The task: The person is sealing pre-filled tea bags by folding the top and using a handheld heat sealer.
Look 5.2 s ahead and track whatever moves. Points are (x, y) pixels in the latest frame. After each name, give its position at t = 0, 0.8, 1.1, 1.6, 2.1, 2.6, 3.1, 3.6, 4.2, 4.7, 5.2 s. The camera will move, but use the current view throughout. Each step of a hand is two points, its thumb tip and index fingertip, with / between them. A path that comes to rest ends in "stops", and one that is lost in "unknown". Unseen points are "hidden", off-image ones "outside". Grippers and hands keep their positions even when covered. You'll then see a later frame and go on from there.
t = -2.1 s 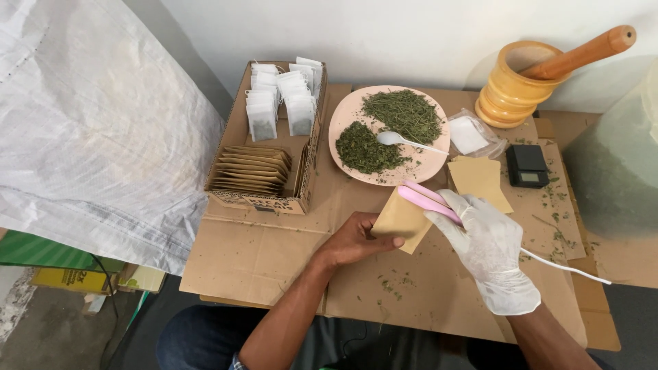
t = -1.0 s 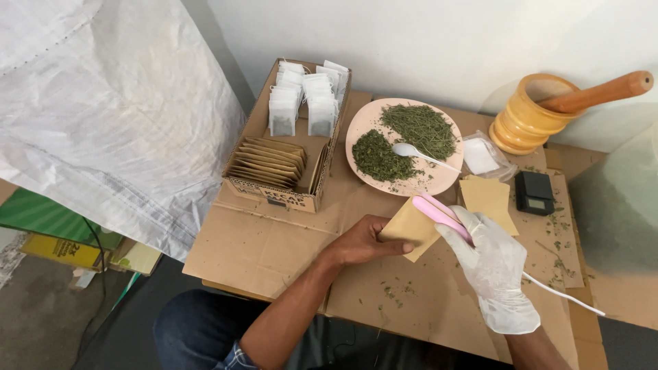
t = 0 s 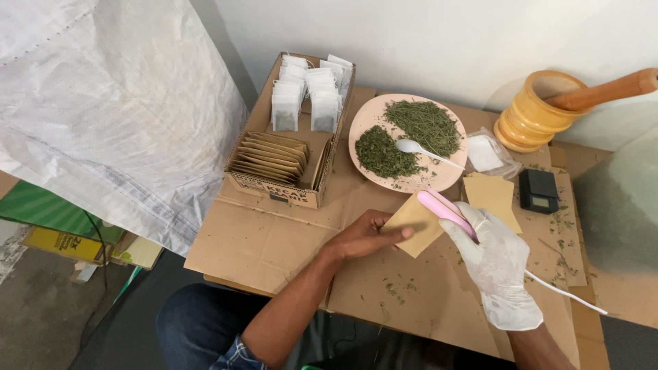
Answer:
left hand: (416, 236)/(408, 243) (418, 240)/(416, 233) (414, 239)/(414, 232) (418, 241)/(415, 235) (417, 242)/(418, 235) (422, 242)/(421, 235) (424, 244)/(419, 242) (421, 247)/(418, 245) (416, 230)/(414, 243) (409, 210)/(426, 216) (407, 211)/(424, 217)
right hand: (444, 224)/(456, 207) (448, 222)/(456, 207) (450, 223)/(450, 216) (452, 222)/(442, 223) (451, 221)/(440, 228) (451, 222)/(452, 214) (450, 221)/(461, 207) stops

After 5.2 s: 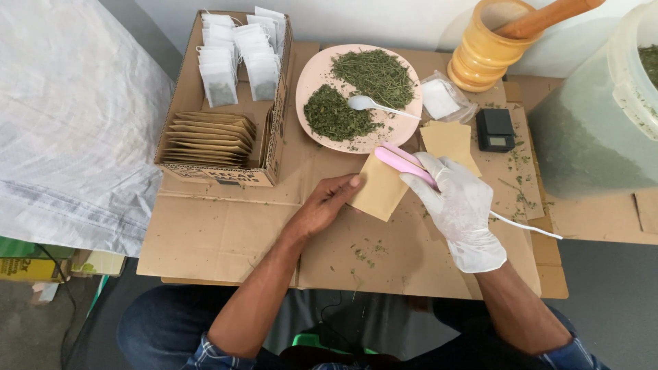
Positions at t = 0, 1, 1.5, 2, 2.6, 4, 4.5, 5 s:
pink handheld heat sealer: (409, 165) (405, 169) (406, 167) (406, 167) (406, 166) (406, 168) (407, 169) (441, 181)
brown paper tea pouch: (380, 186) (385, 186) (384, 184) (385, 185) (383, 185) (377, 189) (376, 187) (363, 165)
left hand: (360, 175)/(381, 177) (351, 184)/(366, 181) (351, 180)/(366, 178) (353, 180)/(369, 177) (353, 181)/(369, 180) (356, 182)/(372, 180) (358, 181)/(374, 179) (340, 174)/(356, 167)
right hand: (405, 180)/(417, 159) (403, 182)/(414, 160) (403, 181)/(413, 160) (403, 180)/(413, 161) (404, 182)/(414, 162) (404, 182)/(415, 162) (401, 184)/(413, 155) (443, 195)/(442, 189)

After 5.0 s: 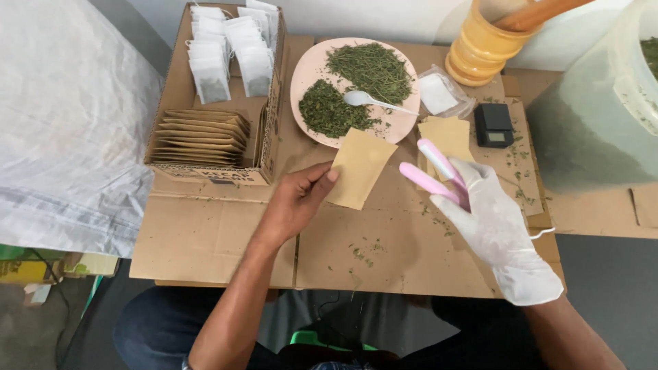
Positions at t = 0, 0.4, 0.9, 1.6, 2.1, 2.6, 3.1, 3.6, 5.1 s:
pink handheld heat sealer: (440, 180) (401, 204) (395, 206) (395, 206) (396, 203) (395, 203) (395, 203) (405, 209) (509, 201)
brown paper tea pouch: (361, 168) (195, 98) (221, 108) (250, 111) (258, 119) (254, 135) stops
left hand: (336, 175)/(353, 166) (175, 109)/(182, 75) (208, 112)/(202, 70) (247, 142)/(250, 107) (256, 141)/(249, 115) (254, 138)/(248, 94) (254, 125)/(251, 101) (323, 193)/(323, 188) (320, 189)/(323, 187)
right hand: (442, 195)/(441, 188) (395, 222)/(407, 185) (388, 222)/(398, 184) (391, 224)/(402, 188) (391, 220)/(401, 185) (391, 220)/(401, 183) (390, 219)/(402, 182) (427, 213)/(441, 182) (495, 223)/(521, 212)

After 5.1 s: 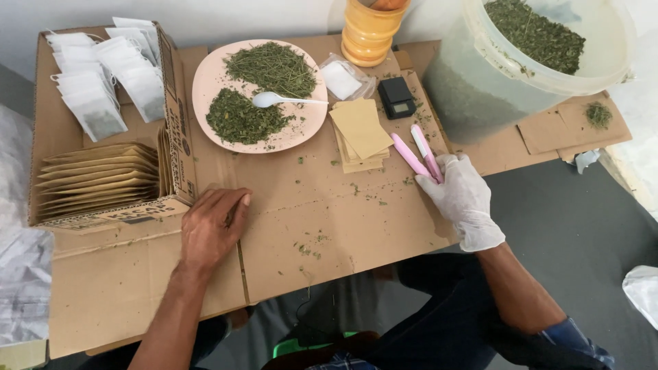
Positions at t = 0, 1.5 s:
right hand: (418, 184)/(437, 168) (264, 187)/(257, 180)

